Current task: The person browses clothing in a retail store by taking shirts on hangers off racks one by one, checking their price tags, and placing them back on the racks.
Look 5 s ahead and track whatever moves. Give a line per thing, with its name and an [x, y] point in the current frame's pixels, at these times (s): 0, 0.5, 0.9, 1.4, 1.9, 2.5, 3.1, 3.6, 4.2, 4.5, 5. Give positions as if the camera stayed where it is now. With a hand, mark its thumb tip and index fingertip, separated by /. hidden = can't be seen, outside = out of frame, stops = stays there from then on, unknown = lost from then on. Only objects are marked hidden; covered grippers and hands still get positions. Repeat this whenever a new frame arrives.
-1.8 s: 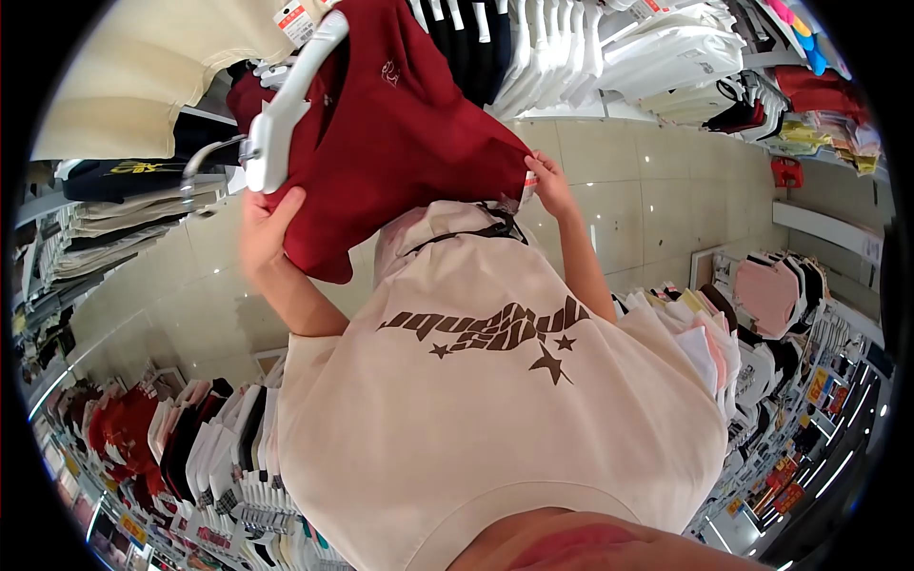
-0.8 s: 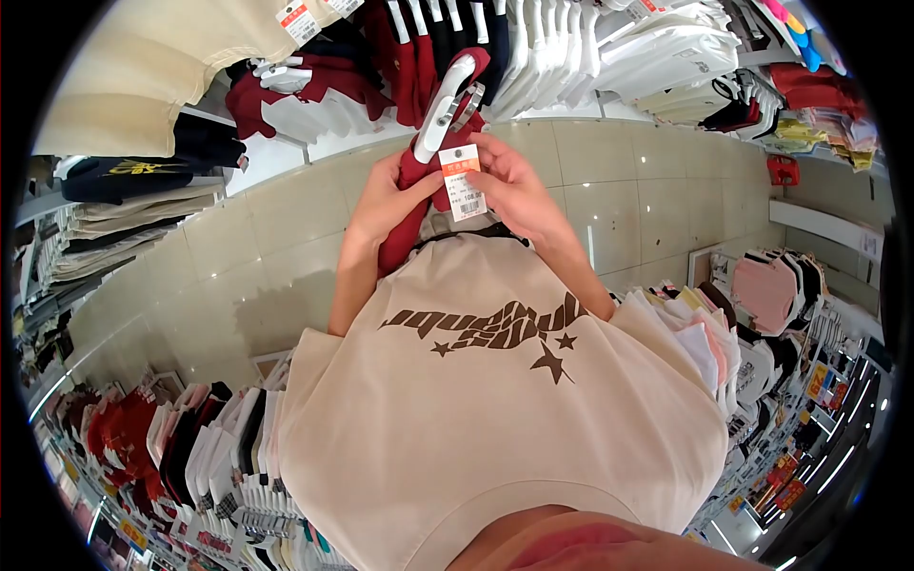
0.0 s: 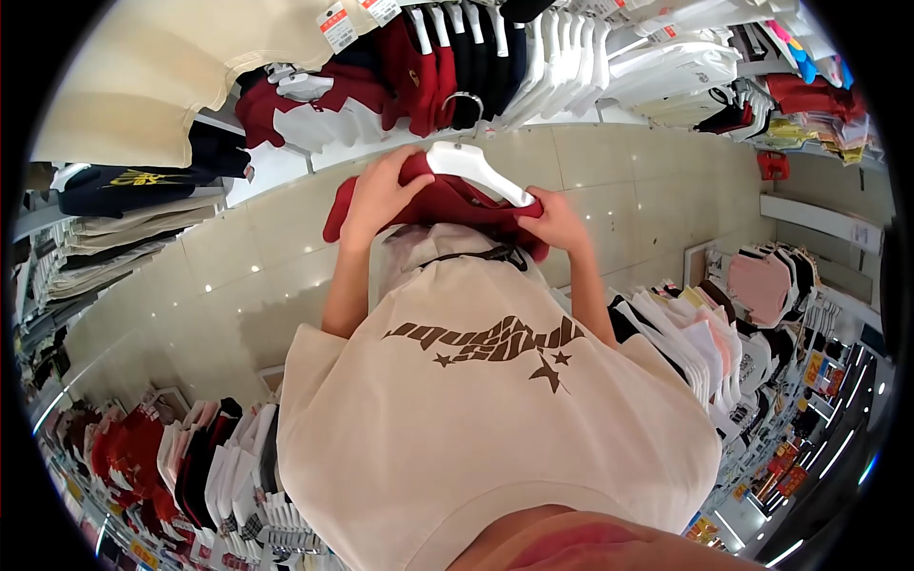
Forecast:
dark red shirt on a white hanger: [446, 203] [437, 162] [398, 101] [393, 89] [405, 93] [414, 92] stops
white shirt on a white hanger: [596, 77] [596, 77] [596, 77] [596, 77] [596, 77] [596, 77] [596, 77] [596, 77] [608, 104] [609, 97] [626, 97]
left hand: [429, 176]/[419, 151] [358, 220]/[357, 217] [364, 300]/[360, 301] [329, 210]/[326, 212] [342, 226]/[337, 226] [382, 250]/[379, 248] [433, 205]/[430, 203] [536, 164]/[533, 165] [610, 84]/[601, 77] [616, 66]/[605, 64] [628, 69]/[619, 66]
right hand: [522, 219]/[525, 203] [468, 174]/[476, 168] [419, 102]/[431, 94] [404, 62]/[418, 52] [403, 99]/[423, 93] [524, 246]/[523, 254] [564, 297]/[559, 304] [605, 287]/[600, 293] [624, 290]/[620, 296] [632, 267]/[632, 271] [680, 206]/[675, 205]

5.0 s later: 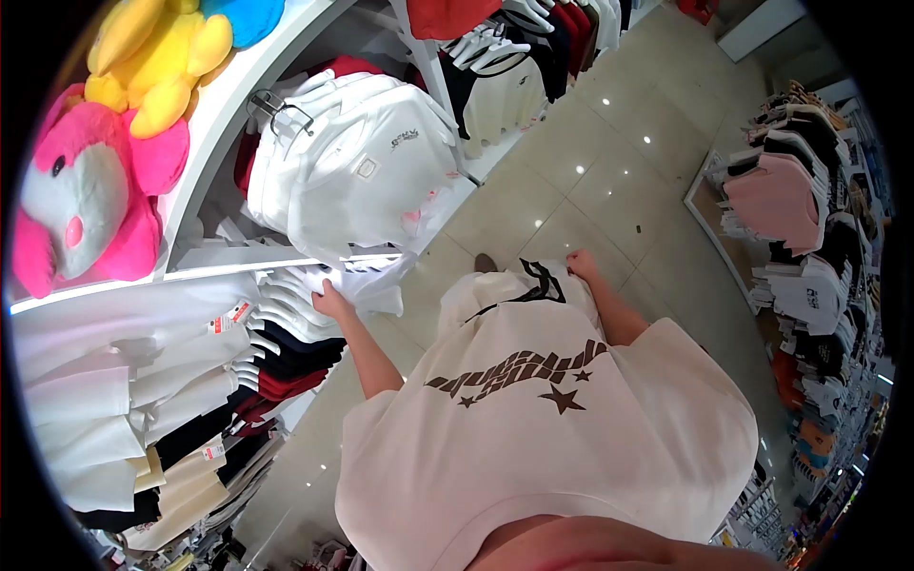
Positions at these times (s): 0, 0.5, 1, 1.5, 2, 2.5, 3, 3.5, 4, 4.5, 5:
white shirt on a white hanger: [360, 288] [375, 285] [457, 269] [507, 247] [500, 268] [494, 303] [512, 295] [529, 277] [541, 302] [502, 320] [449, 314]
left hand: [324, 279]/[322, 279] [343, 287]/[344, 287] [469, 275]/[453, 277] [525, 272]/[519, 266] [525, 263]/[514, 264] [522, 280]/[507, 272] [560, 290]/[552, 285] [513, 332]/[490, 331] [524, 368]/[515, 374] [510, 428]/[472, 431] [472, 429]/[456, 430]
right hand: [568, 260]/[565, 260] [562, 225]/[559, 227] [517, 242]/[503, 234] [537, 245]/[531, 236] [551, 248]/[541, 238] [573, 276]/[559, 267] [553, 255]/[539, 241] [566, 238]/[550, 229] [580, 235]/[542, 216] [561, 258]/[533, 248] [545, 228]/[537, 224]

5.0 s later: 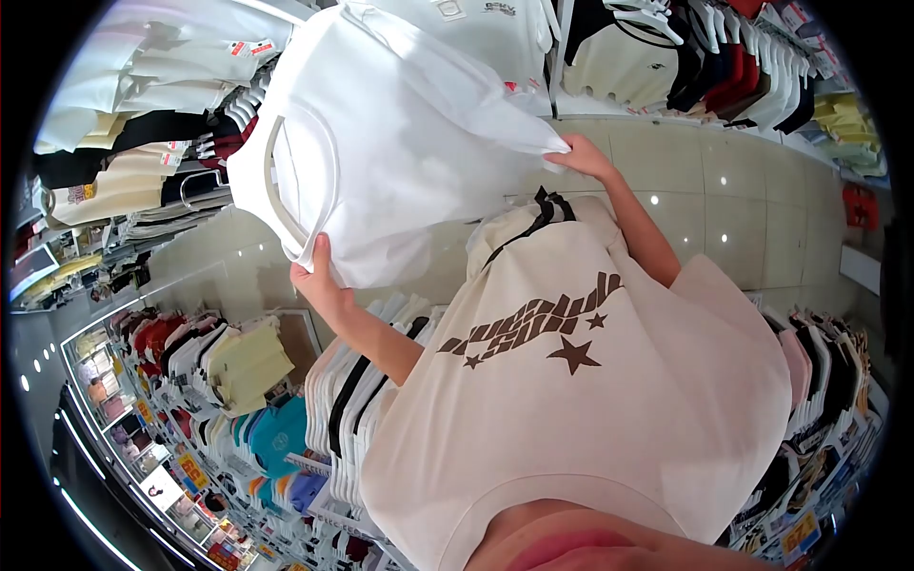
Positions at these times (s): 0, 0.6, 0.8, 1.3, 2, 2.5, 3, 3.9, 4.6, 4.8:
white shirt on a white hanger: [397, 143] [461, 129] [479, 124] [461, 125] [457, 121] [451, 121] [449, 122] [449, 127] stops
left hand: [322, 235]/[315, 230] [449, 196]/[440, 183] [470, 195]/[461, 179] [462, 192]/[453, 177] [450, 189]/[444, 175] [452, 195]/[441, 176] [451, 198]/[439, 178] [455, 208]/[439, 183] [458, 209]/[446, 178] [457, 210]/[448, 177]
right hand: [549, 158]/[548, 152] [488, 197]/[480, 150] [480, 205]/[478, 150] [498, 219]/[482, 159] [504, 213]/[480, 156] [504, 213]/[475, 156] [504, 213]/[472, 158] stops

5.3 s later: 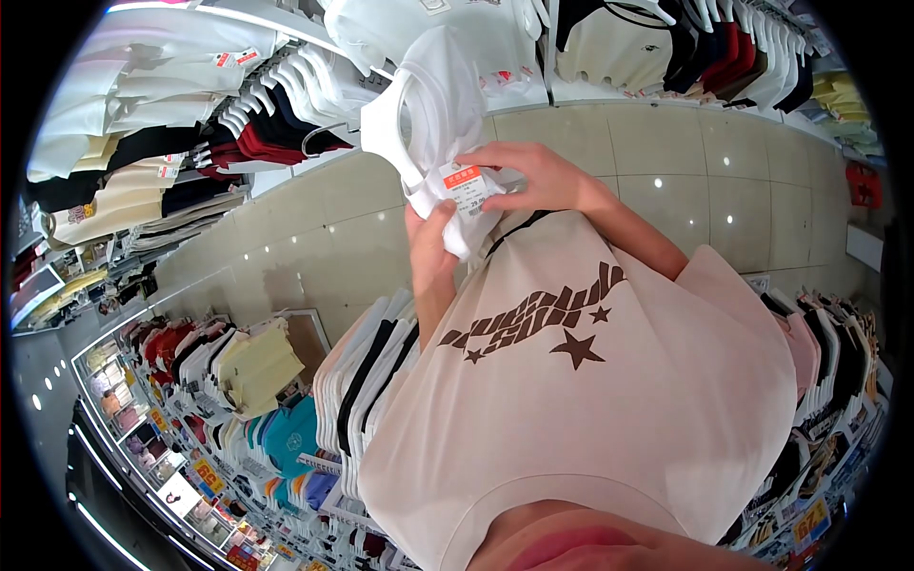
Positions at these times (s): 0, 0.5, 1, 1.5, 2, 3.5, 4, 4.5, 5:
white shirt on a white hanger: [437, 121] [441, 124] [432, 129] [434, 130] [438, 132] [441, 142] [416, 151] [390, 153] [347, 137]
left hand: [450, 202]/[437, 172] [445, 197]/[429, 170] [449, 195]/[431, 167] [452, 198]/[435, 172] [454, 200]/[438, 172] [463, 207]/[443, 180] [451, 216]/[429, 189] [430, 209]/[411, 191] [370, 217]/[364, 198]
right hand: [491, 204]/[462, 161] [492, 191]/[470, 167] [490, 197]/[466, 174] [490, 193]/[465, 179] [491, 192]/[466, 180] [484, 197]/[470, 189] [482, 200]/[465, 181] [445, 197]/[435, 183] [434, 112]/[430, 90]

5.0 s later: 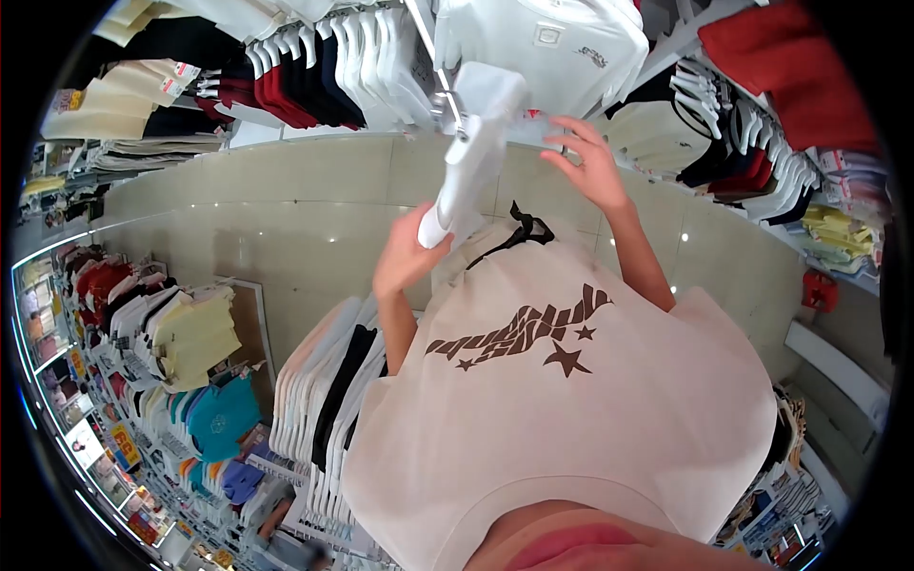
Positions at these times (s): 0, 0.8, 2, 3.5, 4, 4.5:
white shirt on a white hanger: [474, 150] [413, 154] [376, 96] [367, 66] stops
navy shirt on a white hanger: [334, 86] [334, 86] [334, 86] [317, 88] [280, 144] [232, 120]
left hand: [450, 239]/[446, 215] [356, 217]/[353, 204] [354, 255]/[354, 256] [266, 226]/[268, 228] [231, 156]/[233, 156] [206, 119]/[207, 119]
right hand: [548, 159]/[551, 136] [462, 141]/[473, 127] [384, 62]/[401, 48] [305, 72]/[312, 72] [254, 139]/[263, 132] [218, 96]/[215, 86]

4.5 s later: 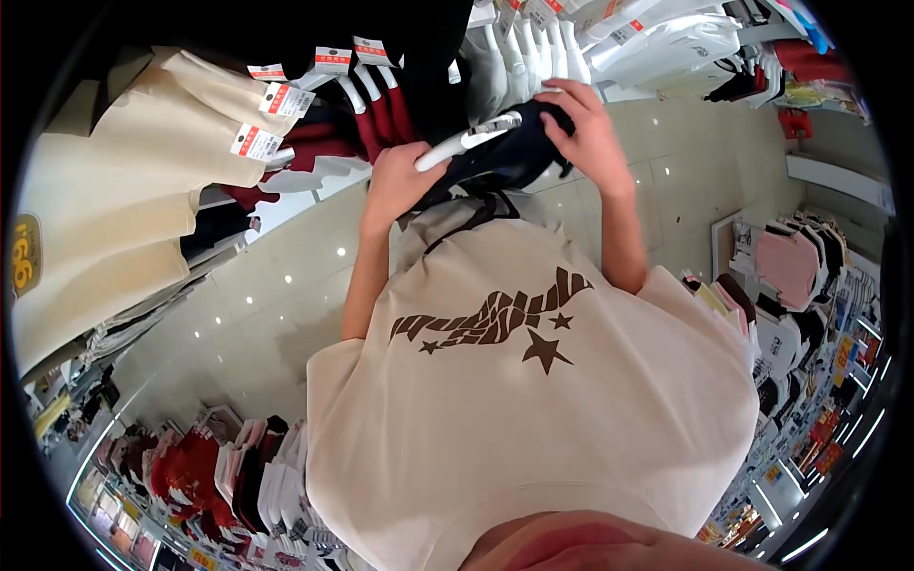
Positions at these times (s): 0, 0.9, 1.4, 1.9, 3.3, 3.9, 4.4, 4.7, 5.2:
navy shirt on a white hanger: [503, 154] [472, 161] [446, 173] [441, 173] [439, 179] [442, 181] stops
left hand: [445, 162]/[430, 164] [452, 203]/[436, 205] [446, 209]/[447, 197] [448, 212]/[450, 198] [441, 219]/[448, 208] [453, 220]/[456, 206] [450, 220]/[455, 209] [455, 222]/[459, 213] [461, 225]/[463, 210]
right hand: [549, 115]/[546, 99] [456, 192]/[449, 182] [463, 185]/[456, 157] [469, 181]/[450, 146] [480, 176]/[479, 160] [476, 178]/[470, 153] [482, 178]/[466, 150] [487, 186]/[463, 154] [480, 185]/[462, 186]

